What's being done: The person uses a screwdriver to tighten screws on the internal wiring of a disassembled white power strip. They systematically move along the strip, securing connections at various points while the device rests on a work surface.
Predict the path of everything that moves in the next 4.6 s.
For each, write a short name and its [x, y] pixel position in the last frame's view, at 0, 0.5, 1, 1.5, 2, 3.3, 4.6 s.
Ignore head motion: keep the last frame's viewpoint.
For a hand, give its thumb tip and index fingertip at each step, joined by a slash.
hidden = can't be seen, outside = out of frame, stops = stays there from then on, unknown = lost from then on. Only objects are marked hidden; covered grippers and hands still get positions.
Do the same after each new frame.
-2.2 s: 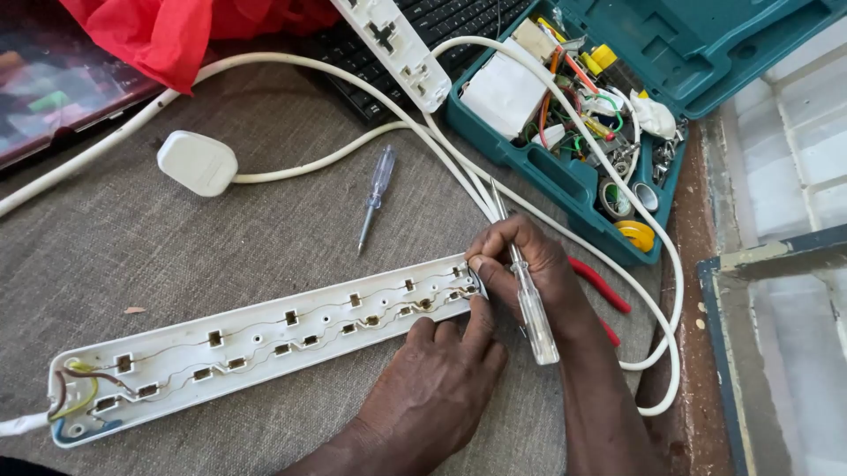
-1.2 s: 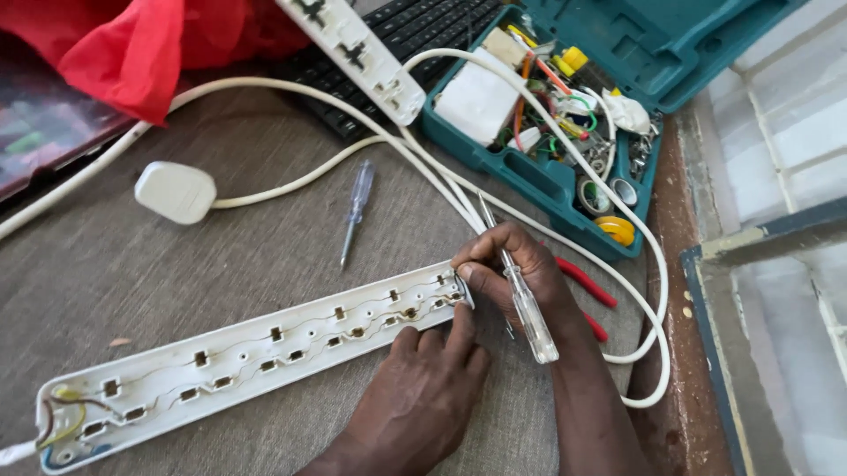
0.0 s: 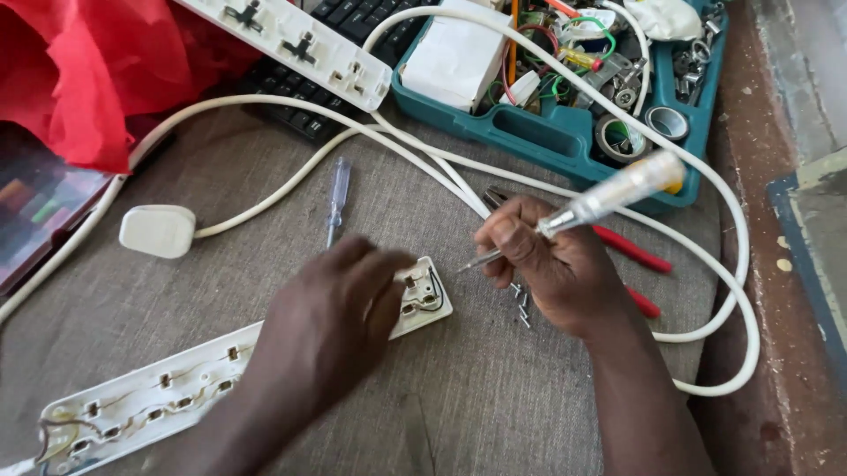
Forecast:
large clear-handled tester screwdriver: [576, 214] [549, 207] [546, 217] [541, 214] [537, 218] [527, 217] [435, 254]
left hand: [404, 279]/[414, 263] [417, 270]/[432, 273] [416, 266]/[423, 274] [417, 262]/[425, 280] [426, 259]/[423, 278] [414, 261]/[409, 282] [454, 368]/[439, 314]
right hand: [499, 231]/[483, 250] [485, 237]/[479, 249] [473, 248]/[473, 251] [471, 240]/[468, 248] [467, 245]/[467, 248] [453, 245]/[461, 251] [425, 273]/[422, 270]

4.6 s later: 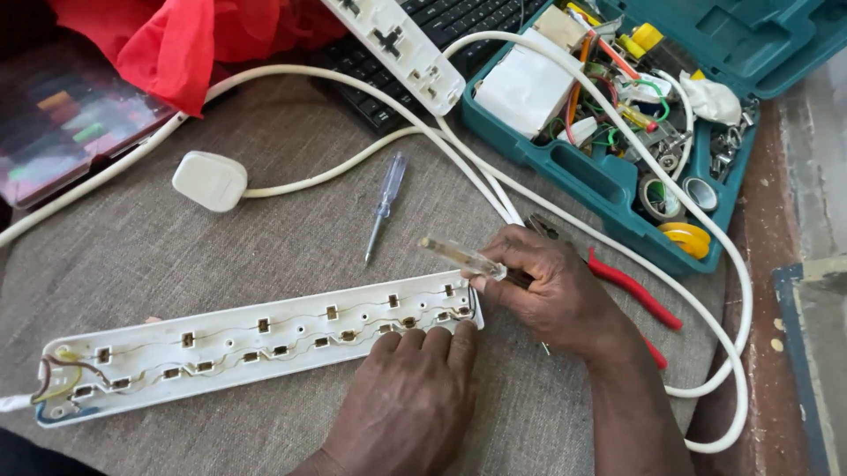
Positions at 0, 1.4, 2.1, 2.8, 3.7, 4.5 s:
large clear-handled tester screwdriver: [483, 266] [475, 263] [475, 267] [474, 260] [467, 268] [458, 270]
left hand: [475, 379]/[468, 324] [460, 357]/[465, 325] [459, 357]/[466, 318] [459, 357]/[465, 322] [468, 358]/[464, 321] [458, 357]/[466, 321]

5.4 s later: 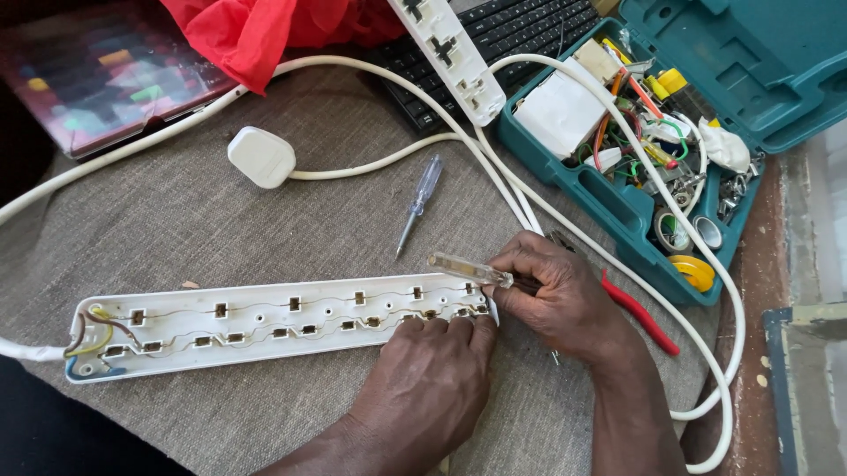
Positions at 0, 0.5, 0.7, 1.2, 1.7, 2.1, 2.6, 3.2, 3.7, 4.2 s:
large clear-handled tester screwdriver: [487, 275] [487, 271] [485, 270] [485, 261] [500, 272] [485, 277] [633, 239] [610, 312] [610, 316] [602, 322]
left hand: [481, 353]/[485, 323] [477, 353]/[486, 327] [477, 354]/[485, 327] [478, 360]/[480, 345] [480, 355]/[483, 336] [482, 365]/[482, 334] [492, 366]/[485, 333] [492, 366]/[484, 331] [491, 365]/[487, 333] [495, 366]/[491, 326]
right hand: [487, 290]/[479, 275] [491, 289]/[485, 279] [488, 287]/[482, 273] [491, 280]/[494, 274] [486, 283]/[493, 293] [482, 292]/[483, 284] [607, 258]/[562, 272] [533, 305]/[545, 293] [533, 300]/[546, 294] [522, 304]/[542, 298]

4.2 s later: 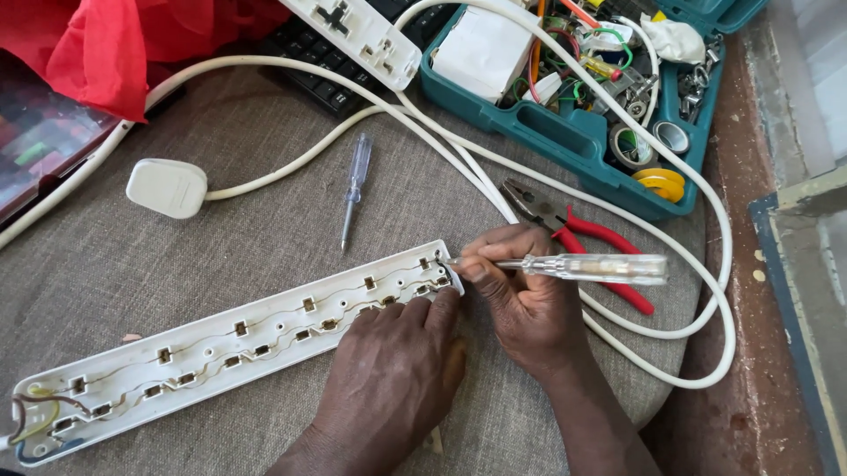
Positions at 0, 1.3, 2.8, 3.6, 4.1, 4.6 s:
large clear-handled tester screwdriver: [553, 266] [548, 191] [521, 224] [537, 217] [535, 231] [573, 235]
left hand: [464, 337]/[452, 297] [462, 338]/[454, 299] [464, 333]/[449, 312] [463, 333]/[449, 307] [462, 335]/[447, 314] [467, 334]/[448, 316]
right hand: [469, 268]/[487, 257] [471, 213]/[478, 211] [453, 243]/[458, 240] [466, 235]/[473, 234] [459, 248]/[464, 241] [492, 233]/[497, 228]

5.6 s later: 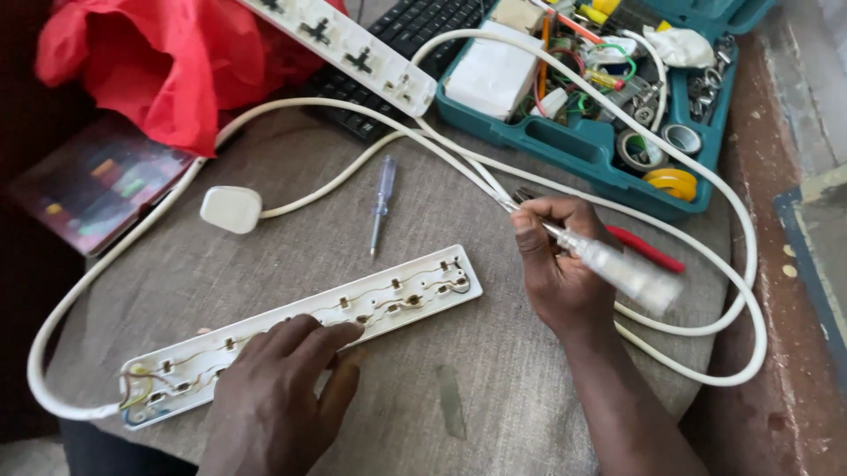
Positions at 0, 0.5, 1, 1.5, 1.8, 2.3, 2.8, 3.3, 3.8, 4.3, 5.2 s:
large clear-handled tester screwdriver: [582, 247] [538, 265] [556, 281] [549, 284] [549, 285] [563, 281] [535, 286] [574, 287] [460, 388] [451, 379] [454, 380]
opened white power strip base with exposed wiring: [304, 333] [304, 333] [295, 343] [293, 342] [293, 343] [296, 341] [295, 340] [298, 337] [293, 339] [288, 340] [296, 336]
left hand: [354, 360]/[360, 334] [314, 392]/[306, 367] [357, 351]/[316, 296] [359, 348]/[317, 298] [358, 351]/[319, 299] [358, 352]/[319, 296] [360, 350]/[319, 295] [357, 350]/[305, 284] [300, 374]/[224, 311] [289, 370]/[225, 317] [294, 368]/[240, 317]
right hand: [522, 219]/[528, 212] [498, 231]/[501, 215] [515, 244]/[518, 228] [508, 246]/[514, 231] [509, 248]/[514, 231] [501, 270]/[492, 268] [474, 278]/[472, 269] [522, 267]/[521, 252] [419, 353]/[428, 336] [412, 361]/[414, 339] [394, 360]/[403, 345]

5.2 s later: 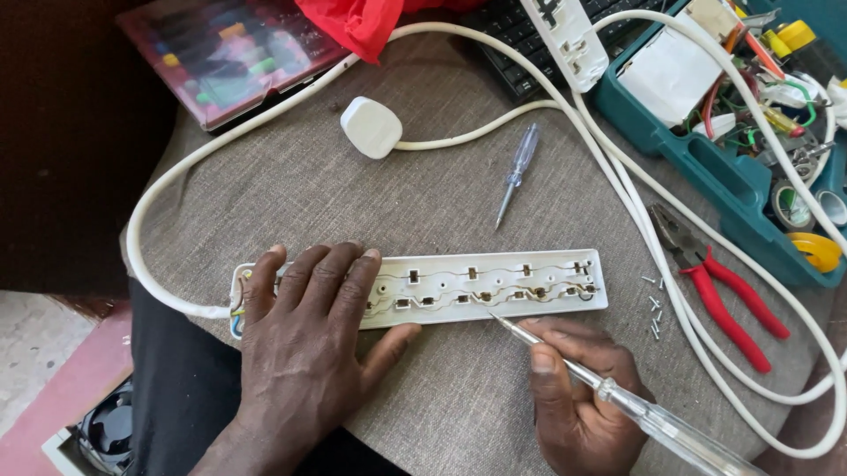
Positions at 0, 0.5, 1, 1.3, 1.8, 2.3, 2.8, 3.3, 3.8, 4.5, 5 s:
large clear-handled tester screwdriver: [618, 397] [528, 416] [518, 429] [520, 428] [519, 433] [490, 436] [478, 428] [485, 434] [488, 444] [448, 443] [436, 442]
right hand: [541, 352]/[552, 340] [483, 362]/[494, 354] [478, 387]/[496, 380] [495, 435]/[498, 376] [483, 412]/[482, 368] [458, 416]/[471, 379] [447, 413]/[456, 385] [447, 409]/[459, 375] [444, 427]/[453, 386] [419, 458]/[436, 385] [398, 456]/[425, 391]

